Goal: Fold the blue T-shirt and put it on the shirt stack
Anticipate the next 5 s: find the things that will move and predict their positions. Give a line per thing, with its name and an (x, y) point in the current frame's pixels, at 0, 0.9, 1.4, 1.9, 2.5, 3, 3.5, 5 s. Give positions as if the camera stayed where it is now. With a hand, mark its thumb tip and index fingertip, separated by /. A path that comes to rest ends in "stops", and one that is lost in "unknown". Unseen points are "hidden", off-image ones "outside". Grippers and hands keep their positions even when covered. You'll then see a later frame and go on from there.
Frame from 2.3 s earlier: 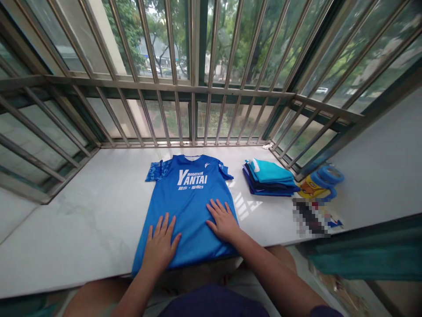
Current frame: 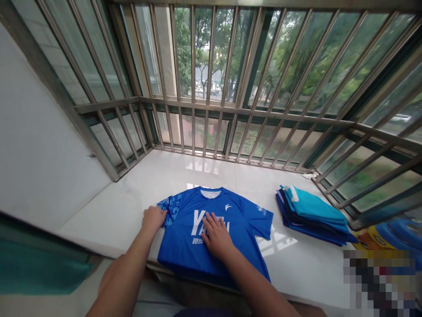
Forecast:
left hand: (165, 210)/(160, 214) (168, 228)/(173, 224) (166, 231)/(174, 228) (168, 226)/(172, 227) (193, 205)/(190, 195) (193, 203)/(190, 192) (192, 203)/(189, 192) (186, 193)/(181, 193)
right hand: (202, 234)/(201, 218) (203, 235)/(202, 221) (184, 198)/(188, 192) (182, 194)/(183, 191) (243, 218)/(245, 210) (264, 209)/(265, 211) (234, 231)/(235, 231) (235, 195)/(236, 195)

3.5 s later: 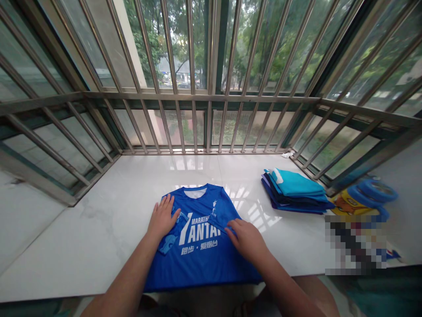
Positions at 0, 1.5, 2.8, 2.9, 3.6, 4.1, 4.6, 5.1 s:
blue marathon T-shirt: (203, 240) (203, 238) (204, 248) (205, 245) (206, 246) (205, 234) (207, 244) (206, 245)
left hand: (177, 208)/(172, 197) (168, 199)/(163, 200) (167, 218)/(161, 216) (168, 214)/(162, 212) (168, 214)/(164, 212) (171, 185)/(168, 186) (158, 234)/(162, 234) (166, 218)/(167, 214)
right hand: (226, 229)/(227, 228) (222, 189)/(224, 189) (233, 202)/(231, 201) (233, 198)/(232, 195) (233, 203)/(230, 197) (234, 180)/(232, 180) (247, 228)/(243, 226) (244, 212)/(245, 211)

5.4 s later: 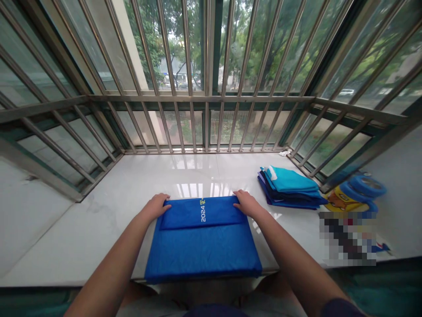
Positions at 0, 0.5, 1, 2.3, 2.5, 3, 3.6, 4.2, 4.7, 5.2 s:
blue marathon T-shirt: (203, 236) (204, 230) (206, 243) (205, 220) (203, 233) (202, 239) (205, 234) (204, 234) (205, 254) (201, 246)
left hand: (169, 205)/(170, 200) (169, 193)/(166, 194) (148, 263)/(153, 264) (168, 207)/(169, 207) (161, 251)/(165, 248) (166, 234)/(169, 225) (158, 256)/(163, 249) (165, 235)/(162, 237) (145, 292)/(144, 292) (155, 251)/(150, 259)
right hand: (235, 204)/(233, 195) (237, 190)/(236, 188) (261, 246)/(249, 237) (240, 204)/(238, 203) (248, 245)/(242, 243) (241, 222)/(237, 215) (257, 245)/(248, 241) (249, 229)/(245, 226) (268, 271)/(261, 270) (248, 236)/(250, 238)

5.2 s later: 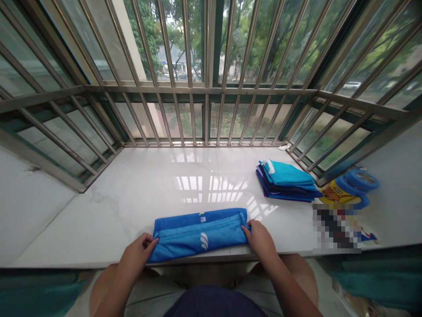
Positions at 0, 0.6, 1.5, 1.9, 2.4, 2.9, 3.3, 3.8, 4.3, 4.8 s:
blue marathon T-shirt: (200, 234) (206, 230) (207, 234) (229, 229) (211, 230) (209, 228) (261, 178) (290, 176) (295, 177) (297, 178)
left hand: (157, 238)/(153, 245) (163, 234)/(161, 238) (163, 237)/(157, 243) (165, 232)/(162, 234) (167, 236)/(165, 241) (167, 237)/(164, 243) (166, 235)/(164, 243) (167, 236)/(164, 244) (167, 235)/(160, 246) (167, 212)/(162, 222)
right hand: (245, 226)/(247, 228) (251, 219)/(250, 219) (250, 227)/(255, 228) (269, 212)/(273, 213) (185, 250)/(185, 244) (211, 233)/(208, 225) (269, 158)/(270, 156) (306, 160)/(315, 161) (268, 163)/(272, 163) (267, 166)/(269, 167)

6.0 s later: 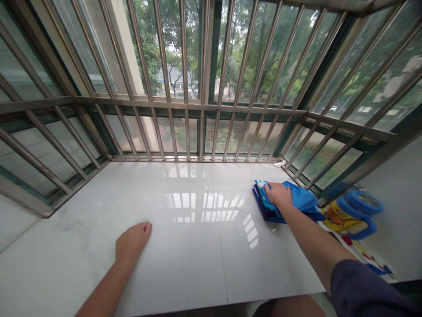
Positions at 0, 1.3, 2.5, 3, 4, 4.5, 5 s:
left hand: (147, 222)/(146, 233) (141, 221)/(142, 219) (141, 225)/(144, 228) (144, 224)/(146, 224) (143, 225)/(145, 225) (143, 224)/(144, 224) (140, 225)/(143, 228)

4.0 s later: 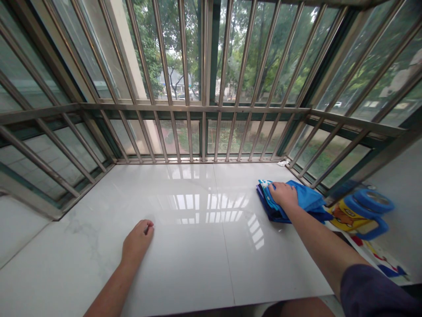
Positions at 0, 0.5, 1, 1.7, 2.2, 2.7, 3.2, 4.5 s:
blue marathon T-shirt: (303, 195) (303, 196) (304, 195) (302, 196) (294, 198) stops
left hand: (149, 227)/(151, 226) (149, 226)/(149, 226) (145, 227)/(149, 230) (151, 220)/(151, 228) (148, 227)/(149, 228) (141, 262)/(141, 264) (147, 270)/(149, 271) (143, 280)/(147, 274)
right hand: (271, 185)/(271, 185) (270, 185)/(271, 185) (270, 185)/(271, 185) (269, 193)/(266, 189) (256, 257)/(254, 241) stops

